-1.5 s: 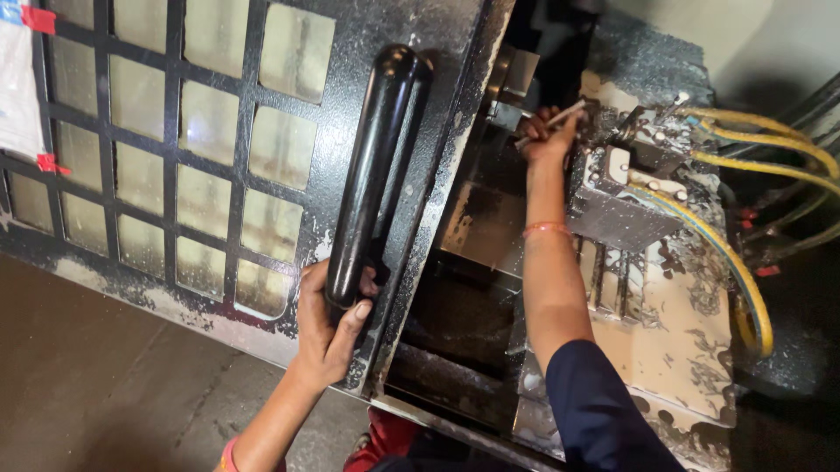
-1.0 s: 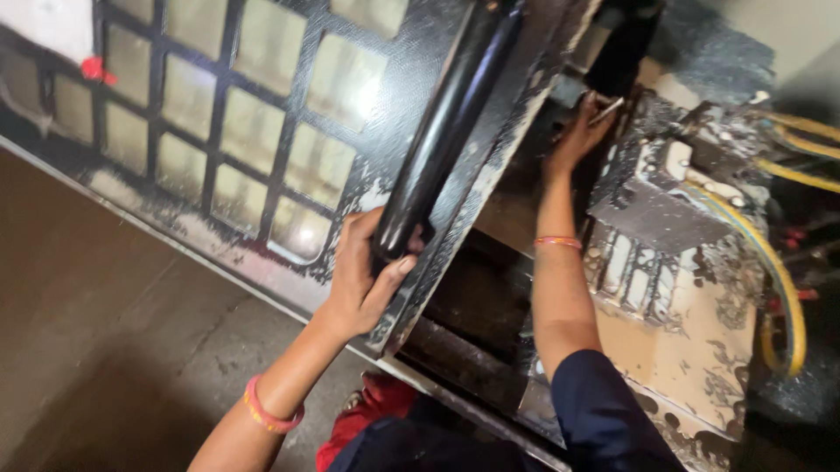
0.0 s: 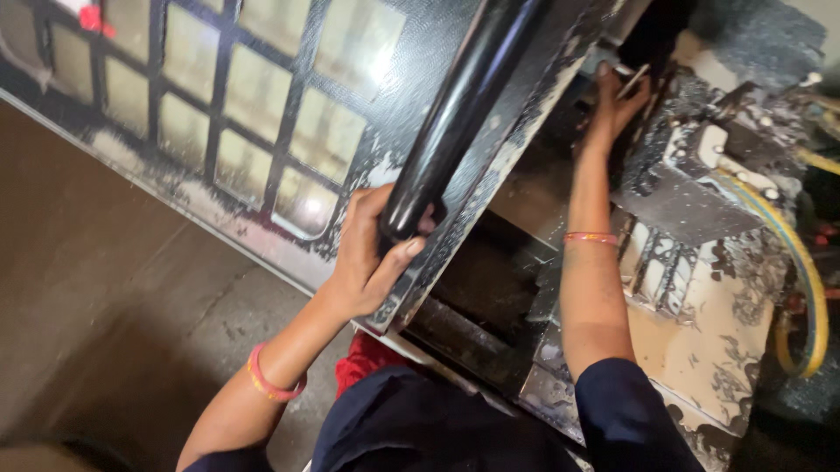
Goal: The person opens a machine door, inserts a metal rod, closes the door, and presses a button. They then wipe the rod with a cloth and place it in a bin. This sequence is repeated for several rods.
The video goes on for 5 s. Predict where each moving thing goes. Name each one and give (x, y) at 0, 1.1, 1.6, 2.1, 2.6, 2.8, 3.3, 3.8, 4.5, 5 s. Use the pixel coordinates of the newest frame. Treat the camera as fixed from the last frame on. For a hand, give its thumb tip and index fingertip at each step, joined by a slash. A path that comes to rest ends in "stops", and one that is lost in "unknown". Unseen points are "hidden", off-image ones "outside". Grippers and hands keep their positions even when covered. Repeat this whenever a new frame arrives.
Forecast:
black sliding machine door: (295, 138) (304, 62) (337, 59) (315, 48) (334, 130) (327, 178) (327, 189) (104, 317) (158, 312) outside
steel rod: (622, 69) (604, 77) (613, 79) (620, 70) hidden hidden hidden hidden hidden hidden
steel rod: (633, 81) (608, 94) (618, 97) (607, 128) (692, 285) outside hidden hidden outside outside
left hand: (421, 241)/(408, 188) (371, 255)/(362, 209) (385, 277)/(387, 241) (420, 274)/(414, 193) (461, 329)/(468, 212) (506, 367)/(504, 226) outside/(661, 429) unknown
right hand: (606, 54)/(655, 58) (578, 75)/(625, 76) (587, 83)/(634, 80) (570, 108)/(618, 89) (676, 248)/(684, 243) (816, 464)/(831, 453) unknown

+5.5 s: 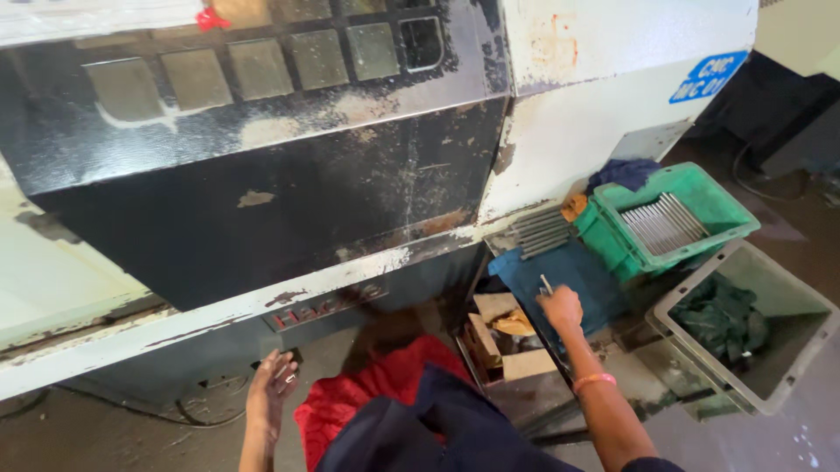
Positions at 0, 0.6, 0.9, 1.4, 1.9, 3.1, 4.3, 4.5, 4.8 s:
steel rod: (547, 287) (362, 273) (350, 260) (352, 246) (481, 281) (648, 257) (540, 237) (525, 240) (524, 241)
slotted metal gauge plate: hidden (348, 255) (340, 262) (349, 240) (402, 264) (562, 299) stops
left hand: (273, 348)/(285, 335) (327, 264)/(361, 242) (293, 256)/(342, 242) (312, 233)/(356, 228) (383, 239)/(418, 250) (564, 270)/(564, 260) (533, 238)/(548, 225) (522, 240)/(533, 230) (518, 239)/(531, 233)
right hand: (531, 294)/(546, 294) (355, 284)/(355, 280) (353, 263)/(348, 270) (355, 255)/(353, 242) (476, 258)/(465, 271) (647, 272)/(652, 257) (540, 236)/(530, 219) (528, 236)/(517, 220) (528, 243)/(517, 224)

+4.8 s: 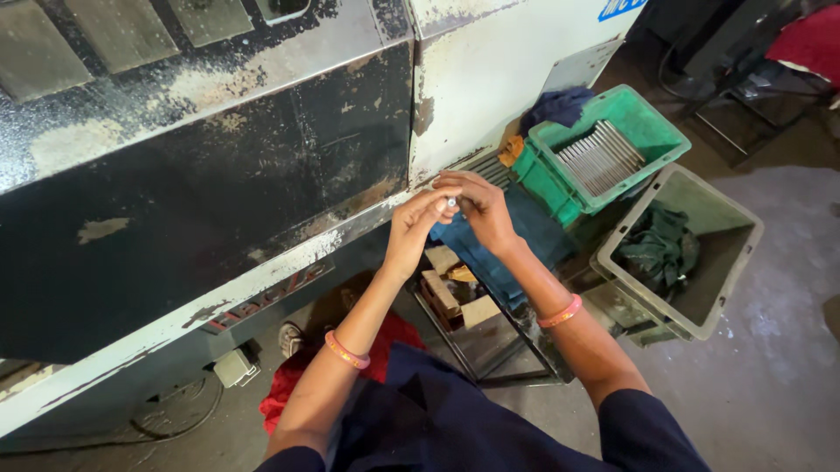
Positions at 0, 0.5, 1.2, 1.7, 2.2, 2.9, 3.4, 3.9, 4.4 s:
steel rod: (451, 203) (444, 215) (443, 207) (433, 218) (574, 173) (584, 172) hidden hidden hidden
dark green cloth: (659, 246) (659, 246) (659, 246) (659, 246) (659, 246) (659, 246) (659, 246) (682, 228) (698, 241)
left hand: (443, 204)/(457, 193) (439, 221)/(449, 216) (438, 212)/(446, 195) (432, 227)/(435, 206) (377, 251)/(381, 235) (370, 269)/(377, 254) (365, 277)/(373, 267) (345, 298)/(353, 287) (353, 294)/(360, 287)
right hand: (457, 202)/(441, 184) (463, 224)/(446, 205) (448, 204)/(435, 190) (443, 215)/(424, 200) (579, 164)/(567, 158) (577, 171)/(568, 163) (642, 219)/(673, 206) (696, 230)/(702, 215) (631, 246)/(664, 242)

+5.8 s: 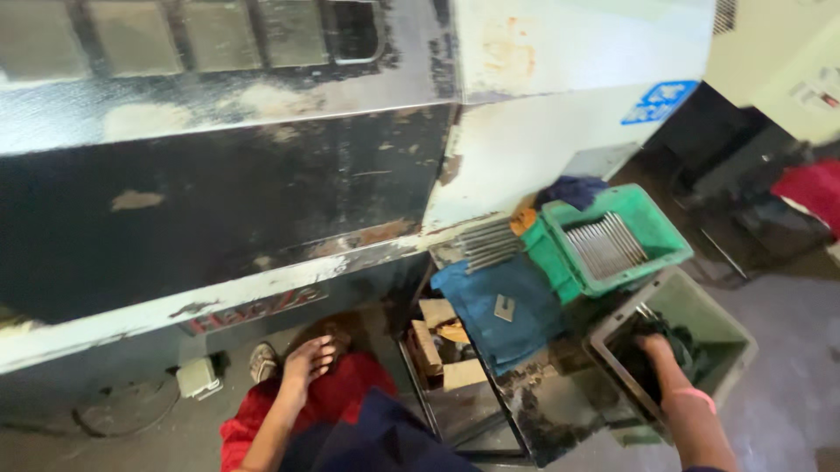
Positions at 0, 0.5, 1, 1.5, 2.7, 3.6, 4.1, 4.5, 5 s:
dark green cloth: (663, 351) (682, 344) (431, 311) (323, 344) (437, 283) (321, 330) (363, 352) (353, 305) (364, 363)
bunch of steel rods: hidden (698, 302) (457, 249) (314, 293) (269, 285) (269, 244) (266, 254) (310, 250) (281, 244)
left hand: (323, 329)/(336, 325) (315, 326)/(332, 323) (394, 276)/(400, 254) (299, 249)/(324, 250) (245, 242)/(266, 230) (291, 237)/(311, 230) (237, 209)/(263, 207) (335, 250)/(350, 251) (241, 192)/(279, 184)
right hand: (612, 330)/(626, 328) (676, 307)/(691, 313) (466, 283)/(466, 252) (317, 301)/(316, 288) (508, 220)/(475, 209) (332, 272)/(332, 242) (391, 278)/(383, 266) (371, 260)/(362, 241) (389, 307)/(385, 294)

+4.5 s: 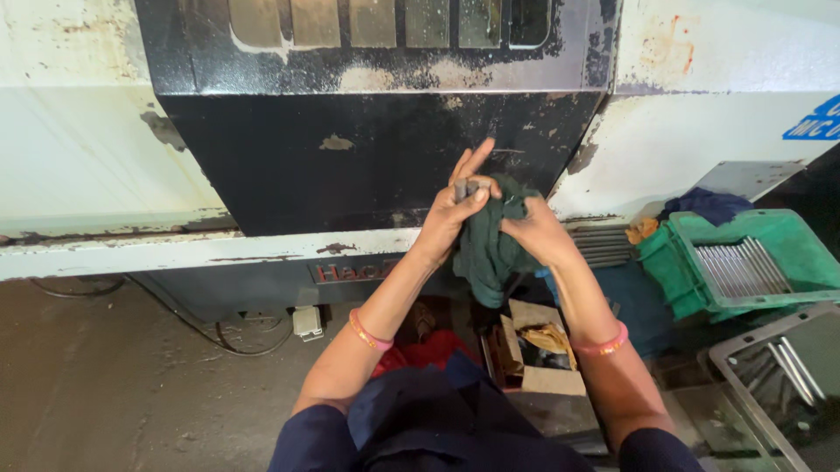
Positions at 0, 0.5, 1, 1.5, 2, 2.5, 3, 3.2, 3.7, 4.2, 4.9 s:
dark green cloth: (492, 243) (487, 302) (494, 230) (523, 232) (498, 223) (498, 265) (473, 291) (481, 296) (522, 302) (540, 307) (535, 281)
bunch of steel rods: (466, 191) (441, 186) (454, 271) (461, 268) (448, 191) (449, 199) (472, 224) (484, 229) (536, 253) (520, 272) (528, 313)
left hand: (487, 193)/(496, 199) (425, 137)/(448, 138) (470, 185)/(500, 214) (502, 233)/(494, 207) (464, 179)/(473, 161) (441, 165)/(449, 143) (442, 184)/(439, 175) (485, 213)/(481, 207) (503, 287)/(505, 259) (510, 288)/(514, 288) (516, 320)/(511, 331)
right hand: (499, 222)/(493, 205) (504, 272)/(500, 261) (490, 231)/(497, 213) (551, 185)/(549, 174) (489, 229)/(497, 206) (496, 269)/(495, 253) (488, 261)/(486, 242) (505, 244)/(492, 235) (535, 262)/(536, 244) (582, 257)/(587, 255) (587, 286)/(597, 277)

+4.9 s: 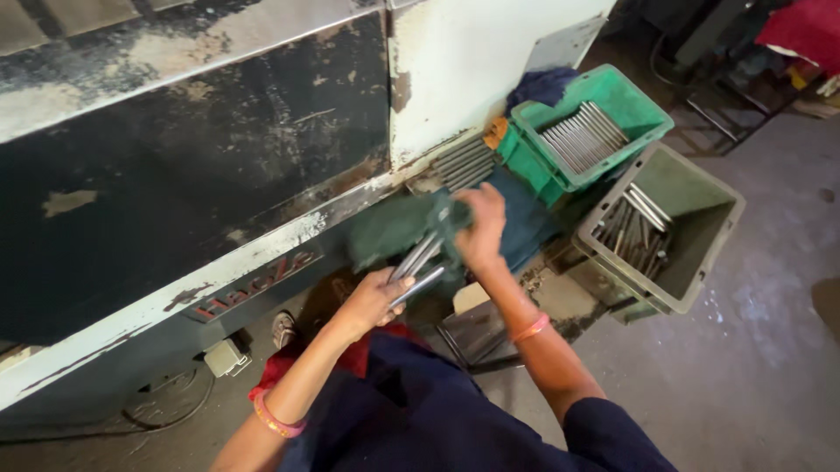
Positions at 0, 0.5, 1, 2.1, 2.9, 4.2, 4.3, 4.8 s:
dark green cloth: (409, 233) (569, 272) (621, 238) (708, 236) (649, 285) (495, 247) (503, 232) (427, 246)
bunch of steel rods: (417, 266) (476, 172) (476, 157) (473, 174) (473, 174) hidden hidden hidden
left hand: (409, 279)/(410, 290) (479, 182)/(476, 188) (468, 171)/(467, 154) (445, 238)/(454, 240) (368, 265)/(379, 264) (399, 184)/(412, 186) (399, 191)/(407, 190) (415, 201)/(419, 202)
right hand: (459, 217)/(464, 204) (607, 260)/(609, 253) (641, 238)/(649, 235) (742, 216)/(784, 198) (636, 230)/(650, 227) (497, 204)/(490, 193) (517, 192)/(508, 184) (430, 222)/(419, 207)

